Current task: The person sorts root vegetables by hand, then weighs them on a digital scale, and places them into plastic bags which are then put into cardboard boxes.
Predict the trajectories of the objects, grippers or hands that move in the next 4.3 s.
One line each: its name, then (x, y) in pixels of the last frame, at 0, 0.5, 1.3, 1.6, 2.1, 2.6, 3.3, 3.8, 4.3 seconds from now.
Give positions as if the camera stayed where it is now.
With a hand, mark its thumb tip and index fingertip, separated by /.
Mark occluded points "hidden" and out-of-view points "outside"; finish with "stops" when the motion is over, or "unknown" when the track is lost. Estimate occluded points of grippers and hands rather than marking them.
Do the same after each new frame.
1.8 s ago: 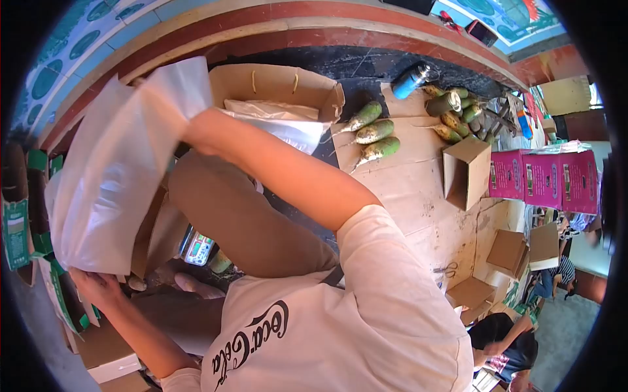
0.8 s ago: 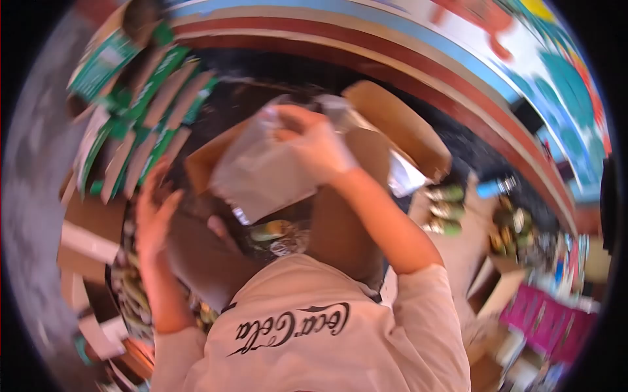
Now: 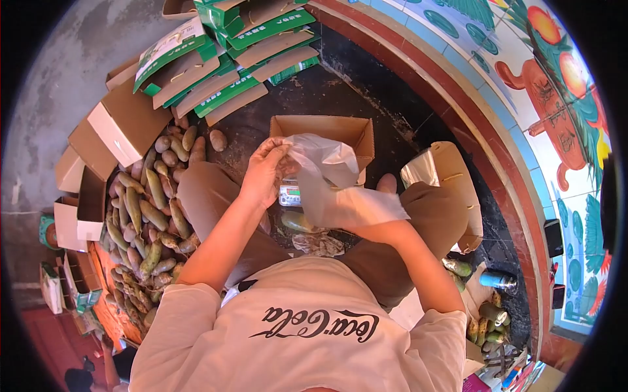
clear plastic bag: (332, 184) (299, 193) (317, 196) (304, 198) (285, 205) (294, 197) (293, 183) (305, 151) (288, 152)
left hand: (287, 146)/(287, 144) (295, 159)/(300, 156) (284, 162)/(288, 159) (280, 155)/(285, 151) (281, 159)/(283, 157) (270, 159)/(262, 149) (236, 186)/(235, 186) (285, 162)/(265, 128) (202, 121)/(202, 112)
right hand: (337, 212)/(329, 197) (334, 173)/(327, 142) (333, 170)/(329, 166) (326, 173)/(326, 174) (313, 181)/(312, 180) (311, 181)/(320, 180) (352, 138)/(354, 142) (324, 94)/(325, 99) (380, 146)/(382, 132)

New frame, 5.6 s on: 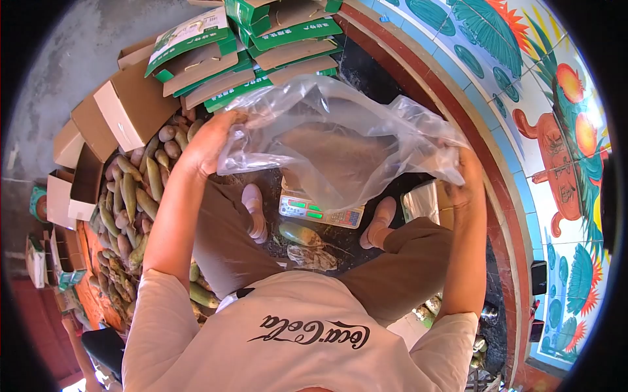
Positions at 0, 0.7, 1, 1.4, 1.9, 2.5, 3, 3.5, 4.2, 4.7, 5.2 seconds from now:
clear plastic bag: (336, 139) (332, 158) (331, 173) (331, 170) (334, 151) (333, 153) (333, 147) (330, 160) (331, 156) (331, 170) (335, 160)
left hand: (238, 110)/(253, 117) (328, 149)/(328, 151) (315, 175)/(314, 174) (310, 165)/(311, 163) (293, 131)/(292, 132) (281, 133)/(280, 138) (293, 128)/(287, 116) (275, 183)/(281, 176) (288, 156)/(277, 140) (295, 167)/(281, 143) (296, 169)/(279, 147)
right hand: (452, 141)/(441, 135) (344, 148)/(339, 149) (338, 170)/(340, 169) (346, 166)/(347, 162) (382, 143)/(380, 146) (388, 150)/(388, 159) (381, 141)/(383, 130) (380, 198)/(378, 192) (349, 167)/(344, 164) (346, 174)/(345, 173) (301, 178)/(292, 171)

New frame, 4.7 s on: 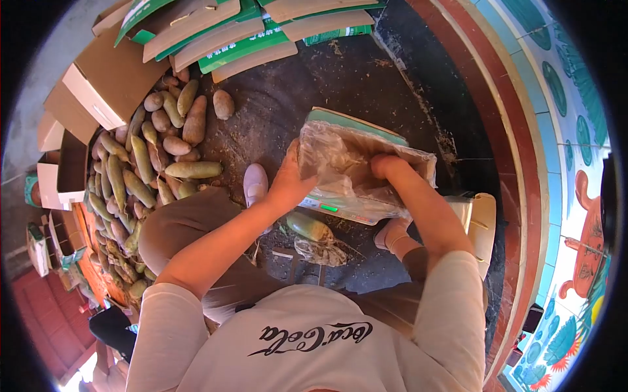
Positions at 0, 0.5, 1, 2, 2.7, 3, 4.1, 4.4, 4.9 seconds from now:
clear plastic bag: (358, 171) (366, 160) (363, 160) (345, 167) (281, 167) stops
open brown cardboard box: (363, 171) (365, 163) (361, 163) (342, 171) (268, 178) stops
green radish with yellowish tip: (309, 227) (309, 227) (309, 227) hidden (329, 250) (355, 179) hidden hidden hidden
long green radish: (194, 170) (194, 170) (194, 170) (194, 170) (190, 209) (206, 207) stops
left hand: (314, 176)/(297, 137) (315, 177)/(294, 141) (317, 176)/(295, 139) (307, 170)/(280, 136) (179, 254)/(164, 242) (208, 274)/(199, 271) (204, 288)/(196, 295) (179, 275)/(169, 286) (177, 271)/(167, 279)
right hand: (375, 173)/(373, 168) (319, 173)/(308, 160) (354, 174)/(350, 165) (303, 243)/(303, 222) (333, 268)/(330, 234) (371, 211)/(358, 163) (340, 166)/(337, 158) (340, 167)/(337, 159) (352, 179)/(350, 160)

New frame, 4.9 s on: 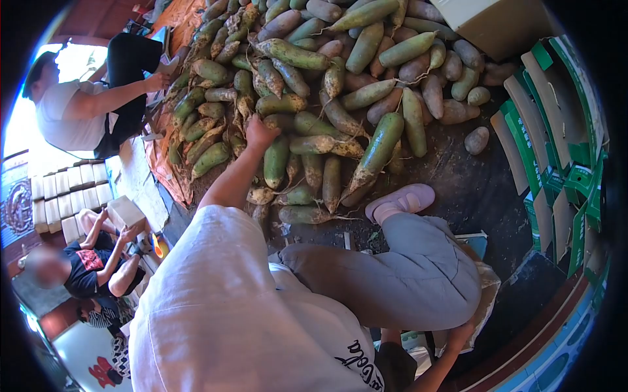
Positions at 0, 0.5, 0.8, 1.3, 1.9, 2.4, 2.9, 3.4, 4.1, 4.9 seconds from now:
open brown cardboard box: (483, 294) (483, 294) (483, 294) (483, 294) (483, 294) (483, 294) (483, 294) (483, 294) (483, 294) (472, 325)
thick green radish: (276, 162) (276, 162) (276, 162) (276, 164) (365, 92) (519, 304) (458, 320) (438, 321) (465, 354) (453, 283)
short dull green radish: (280, 122) (234, 150) (267, 201) (273, 210) stops
small green radish stem: hidden hidden hidden hidden hidden hidden (506, 294) (481, 304) hidden hidden
left hand: (278, 130)/(258, 117) (225, 157)/(223, 155) (258, 182)/(247, 158) (285, 158)/(269, 135) (340, 73)/(333, 45) (520, 350)/(567, 294) (493, 302)/(493, 297) (471, 312)/(477, 300) (468, 281)/(486, 277) (448, 307)/(457, 308)
right hand: (458, 314)/(467, 305) (459, 314)/(467, 306) (459, 314)/(466, 307) (460, 316)/(465, 310) (488, 338)/(499, 332) (474, 340)/(514, 310) (425, 343)/(454, 333) (411, 355)/(434, 337) (441, 378)/(464, 370) (446, 301)/(457, 291)

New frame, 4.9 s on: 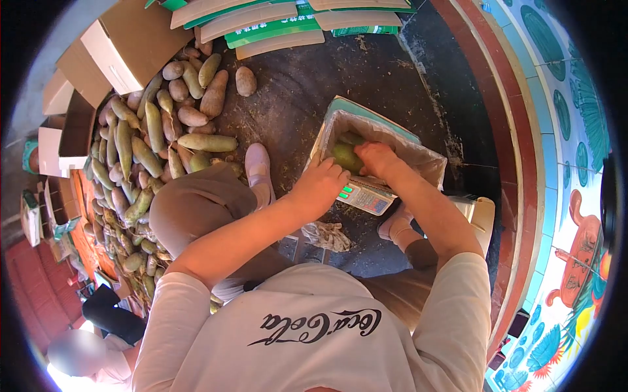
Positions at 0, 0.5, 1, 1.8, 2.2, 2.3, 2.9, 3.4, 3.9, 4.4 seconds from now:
open brown cardboard box: (381, 157) (385, 158) (372, 193) stops
thick green radish: (348, 158) (345, 156) (363, 184) hidden hidden hidden hidden hidden hidden hidden
left hand: (333, 185)/(345, 173) (336, 191)/(346, 177) (284, 155)/(277, 137) (166, 239)/(166, 233) (188, 278)/(185, 278) (199, 283)/(196, 282) (216, 284)/(209, 283) (221, 286)/(218, 287) (233, 299)/(232, 300) (229, 274)/(215, 270)
right hand: (366, 171)/(362, 153) (361, 172)/(361, 161) (394, 201)/(399, 195) (365, 250)/(371, 246) (354, 250)/(358, 241) (347, 250)/(352, 240) (344, 238)/(348, 230) (338, 234)/(343, 226) stops

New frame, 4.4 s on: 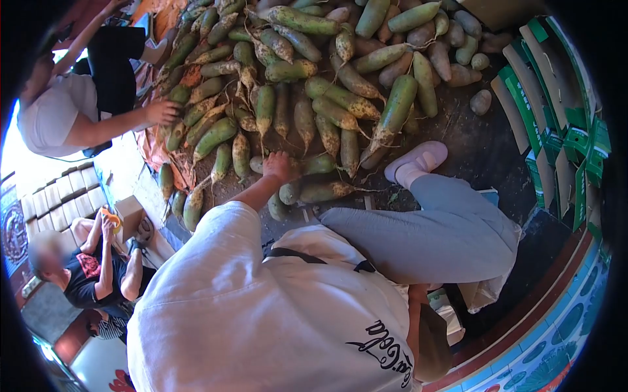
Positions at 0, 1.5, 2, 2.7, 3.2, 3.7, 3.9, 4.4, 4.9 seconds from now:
left hand: (297, 174)/(285, 154) (244, 86)/(241, 88) (238, 133)/(236, 137) (238, 52)/(225, 44) (234, 36)/(224, 21) (229, 29)/(227, 15) (234, 31)/(219, 21) (230, 50)/(218, 51) (237, 42)/(224, 47)
right hand: (411, 256)/(416, 255) (417, 252)/(423, 251) (416, 247)/(421, 246) (411, 268)/(417, 263) (483, 98)/(480, 93) (468, 154)/(467, 147) (465, 179)/(463, 173) (472, 207)/(470, 205) (467, 192)/(466, 188)

